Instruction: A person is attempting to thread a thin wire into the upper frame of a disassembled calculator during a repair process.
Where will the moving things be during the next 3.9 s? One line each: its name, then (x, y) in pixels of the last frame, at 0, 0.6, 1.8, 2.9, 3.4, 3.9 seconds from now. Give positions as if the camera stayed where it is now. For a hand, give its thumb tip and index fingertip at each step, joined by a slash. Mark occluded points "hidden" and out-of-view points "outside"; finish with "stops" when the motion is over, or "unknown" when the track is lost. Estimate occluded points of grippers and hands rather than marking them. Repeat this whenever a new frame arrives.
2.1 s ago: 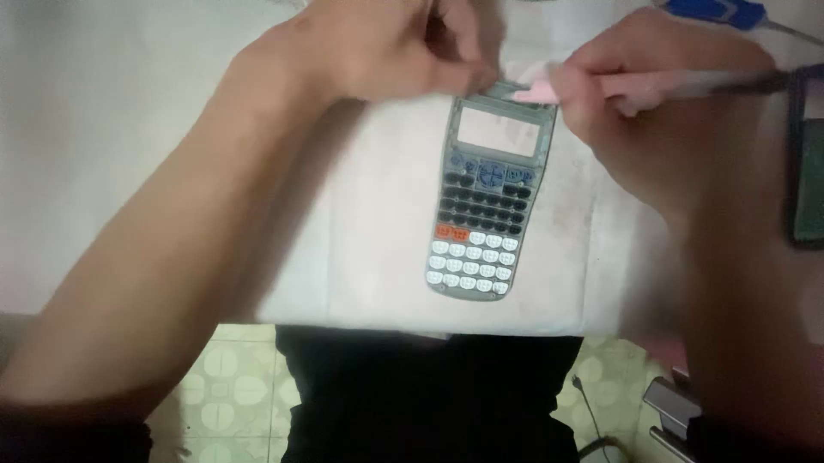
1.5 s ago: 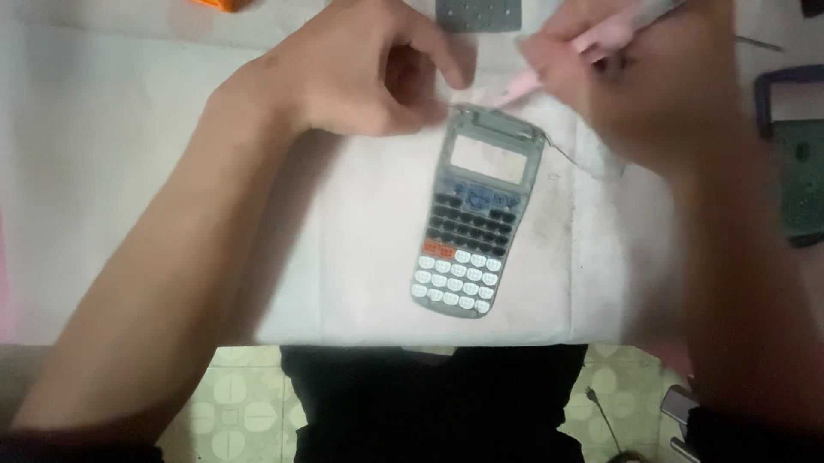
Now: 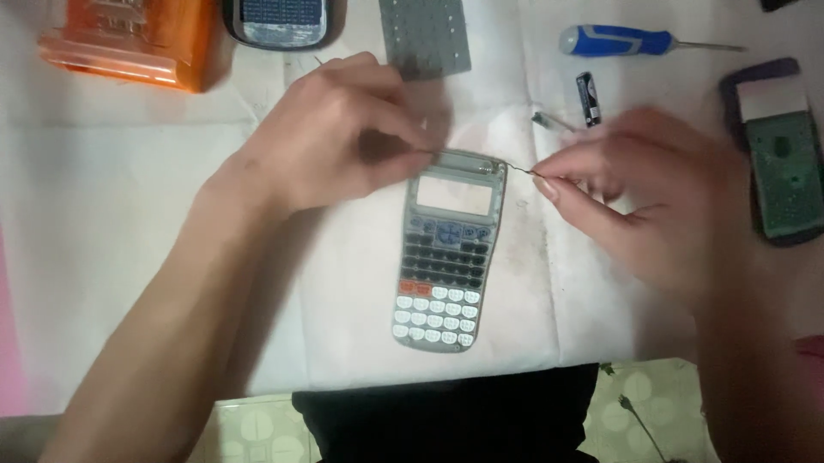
grey calculator front shell with keys: (447, 250) (430, 239) (419, 233) stops
thin black wire: (530, 172) (459, 130) hidden hidden (436, 101) (426, 128)
left hand: (424, 160)/(427, 158) (393, 156)/(386, 144) (401, 178)/(389, 150) (391, 145)/(383, 142) (385, 152)/(380, 147) (386, 152)/(378, 146)
right hand: (542, 175)/(544, 172) (460, 131)/(450, 126) (406, 129)/(407, 140) (413, 131)/(400, 135) (449, 95)/(433, 91) (426, 131)/(417, 121)

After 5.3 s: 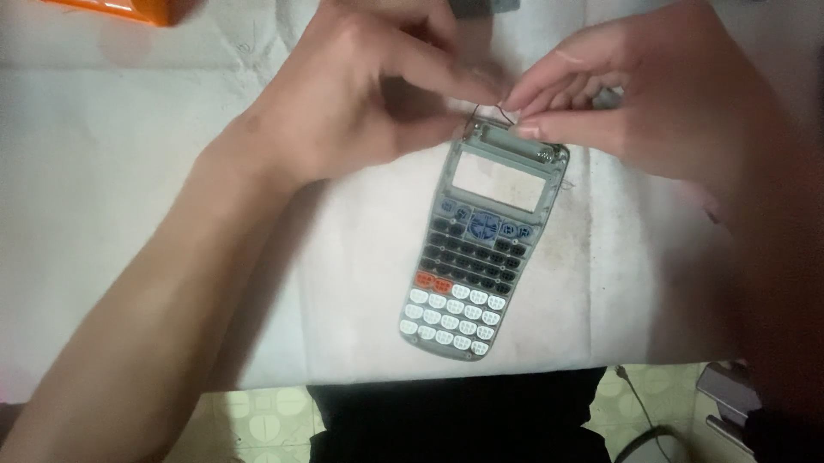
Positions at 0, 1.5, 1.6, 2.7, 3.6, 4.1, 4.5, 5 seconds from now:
left hand: (485, 126)/(507, 97) (481, 127)/(505, 115) (481, 129)/(503, 117) (484, 129)/(502, 125) (478, 124)/(495, 130) (460, 119)/(493, 133) (471, 129)/(486, 137) (470, 129)/(483, 136)
right hand: (514, 139)/(505, 105) (537, 148)/(518, 114) (538, 143)/(517, 114) (507, 133)/(475, 123) (501, 155)/(495, 147) (508, 145)/(500, 148) (498, 151)/(496, 144) (498, 151)/(487, 145)

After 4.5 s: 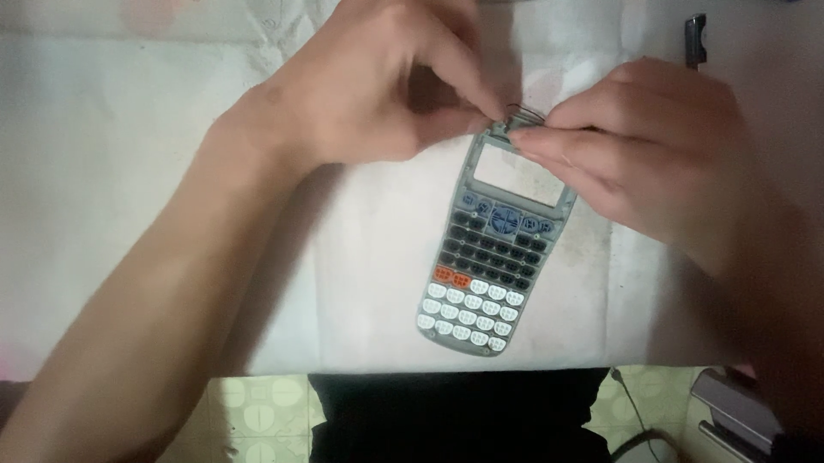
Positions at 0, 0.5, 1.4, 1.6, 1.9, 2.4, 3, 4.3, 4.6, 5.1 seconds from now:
thin black wire: (525, 108) (525, 106) (522, 108) (523, 110) (519, 111) (519, 111) (511, 118) (519, 124) stops
left hand: (491, 122)/(508, 131) (491, 123)/(504, 129) (486, 116)/(502, 115) (484, 117)/(501, 120) (482, 122)/(493, 132) (482, 109)/(502, 114) (467, 150)/(493, 123) (465, 143)/(488, 130) (458, 136)/(492, 127) (455, 126)/(476, 116)
right hand: (518, 145)/(518, 138) (518, 145)/(507, 139) (526, 141)/(503, 138) (522, 143)/(502, 139) (526, 135)/(513, 134) (515, 132)/(518, 137) (509, 139)/(512, 137) (509, 151)/(512, 109) (502, 162)/(503, 107) (504, 146)/(504, 120)

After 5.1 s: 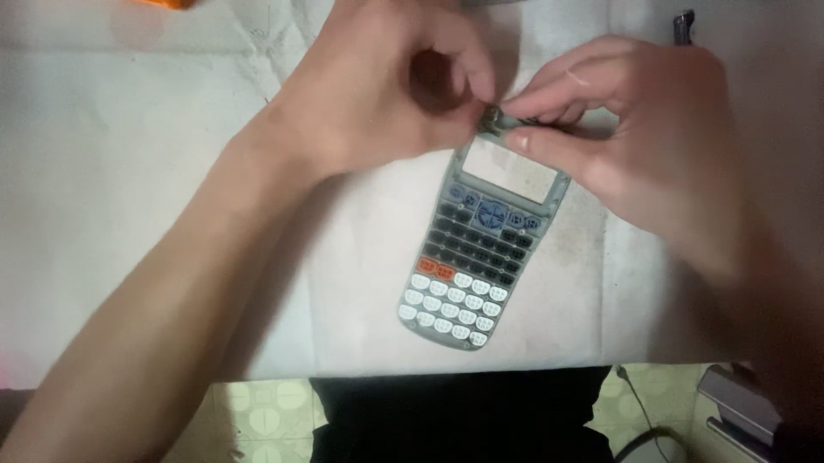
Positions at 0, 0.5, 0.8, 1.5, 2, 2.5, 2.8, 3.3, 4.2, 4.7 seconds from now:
thin black wire: (518, 118) (523, 124) (526, 125) (528, 123) (521, 125) (526, 128) (529, 125) (530, 127) (533, 125) (525, 125)
left hand: (458, 118)/(480, 108) (463, 130)/(480, 124) (468, 135)/(487, 123) (472, 133)/(478, 127) (473, 133)/(477, 126) (469, 134)/(470, 125) (472, 133)/(474, 128) (470, 134)/(477, 125) (491, 133)/(489, 116) (494, 134)/(477, 121)
right hand: (507, 141)/(508, 114) (503, 136)/(505, 100) (502, 135)/(511, 105) (508, 136)/(559, 125) (495, 135)/(538, 114) (530, 152)/(560, 106) (545, 150)/(565, 134) (558, 135)/(573, 128) (545, 156)/(566, 113) (516, 149)/(534, 123)

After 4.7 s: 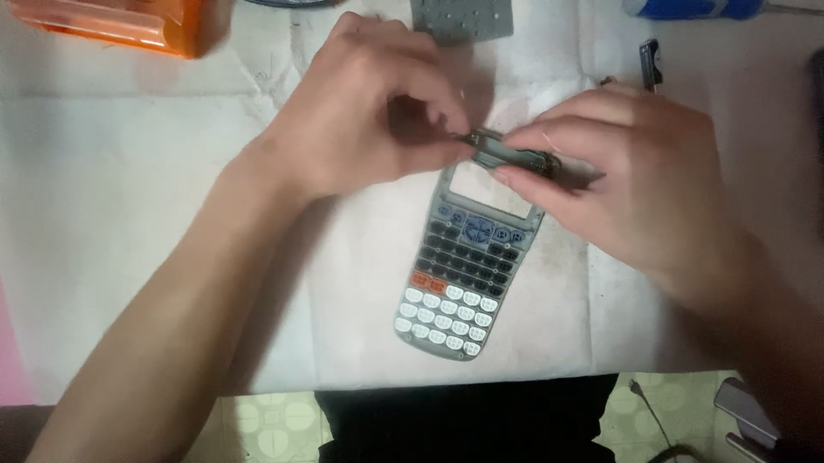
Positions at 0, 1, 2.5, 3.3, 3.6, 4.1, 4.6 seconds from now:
thin black wire: (497, 141) (493, 136) (469, 130) (490, 105) (487, 104) (496, 96) (486, 108)
left hand: (470, 151)/(452, 140) (475, 122)/(467, 134) (476, 157)/(475, 135) (463, 105)/(500, 93) (461, 104)/(502, 93) (479, 97)/(509, 82) (476, 108)/(488, 69)
right hand: (491, 163)/(505, 140) (490, 151)/(500, 159) (503, 146)/(495, 141) (534, 180)/(529, 141) (531, 177)/(526, 143) (537, 179)/(534, 136) (535, 174)/(531, 139)

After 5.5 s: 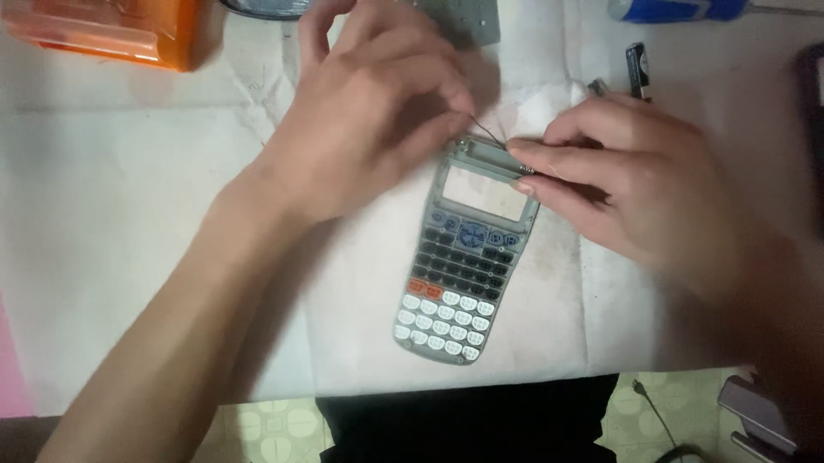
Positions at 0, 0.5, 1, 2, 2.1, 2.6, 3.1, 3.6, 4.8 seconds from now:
thin black wire: (476, 123) (465, 132) (471, 139) (468, 133) (467, 134) (451, 141) (434, 136) (464, 151) (476, 168)
thin red wire: (428, 140) (428, 140) (428, 140) (428, 140) (428, 140) (426, 151) (448, 171) (468, 190) (476, 193)
left hand: (466, 119)/(463, 118) (453, 120)/(436, 129) (451, 142)/(470, 124) (431, 129)/(445, 140) (432, 134)/(458, 147) (428, 188)/(408, 171) (444, 79)/(372, 148) (406, 189)/(444, 153) (414, 218)/(426, 226)
right hand: (518, 180)/(513, 144) (519, 177)/(510, 142) (519, 179)/(512, 148) (534, 178)/(527, 147) (536, 179)/(525, 147) (531, 184)/(527, 153) (541, 185)/(530, 152) (540, 181)/(530, 151) (540, 173)/(531, 148)

